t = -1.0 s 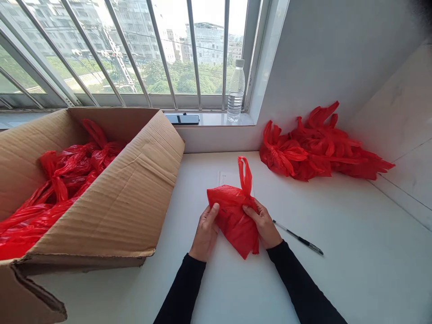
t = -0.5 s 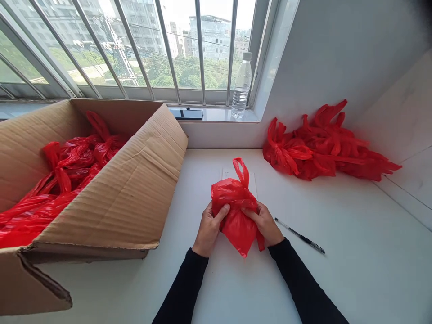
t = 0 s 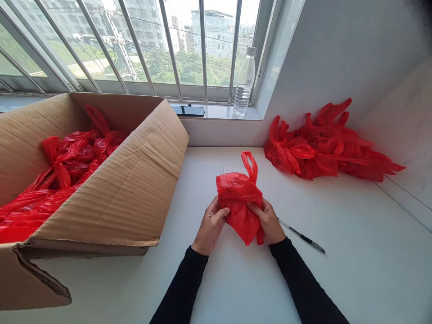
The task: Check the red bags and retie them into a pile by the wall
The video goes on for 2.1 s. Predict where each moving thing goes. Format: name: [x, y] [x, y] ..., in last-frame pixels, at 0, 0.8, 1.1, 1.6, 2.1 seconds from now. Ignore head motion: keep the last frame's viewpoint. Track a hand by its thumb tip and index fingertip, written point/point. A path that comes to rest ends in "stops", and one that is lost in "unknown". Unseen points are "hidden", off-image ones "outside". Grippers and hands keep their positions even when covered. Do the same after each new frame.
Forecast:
knotted red plastic bag: [240, 205] [235, 197] [239, 200] [235, 218] [228, 238]
left hand: [231, 206]/[233, 195] [239, 212]/[228, 187] [240, 220]/[234, 192] [233, 210]/[230, 198] [220, 214]/[224, 210]
right hand: [248, 201]/[244, 197] [242, 214]/[241, 191] [256, 198]/[249, 188] [239, 222]/[233, 206] [261, 201]/[252, 202]

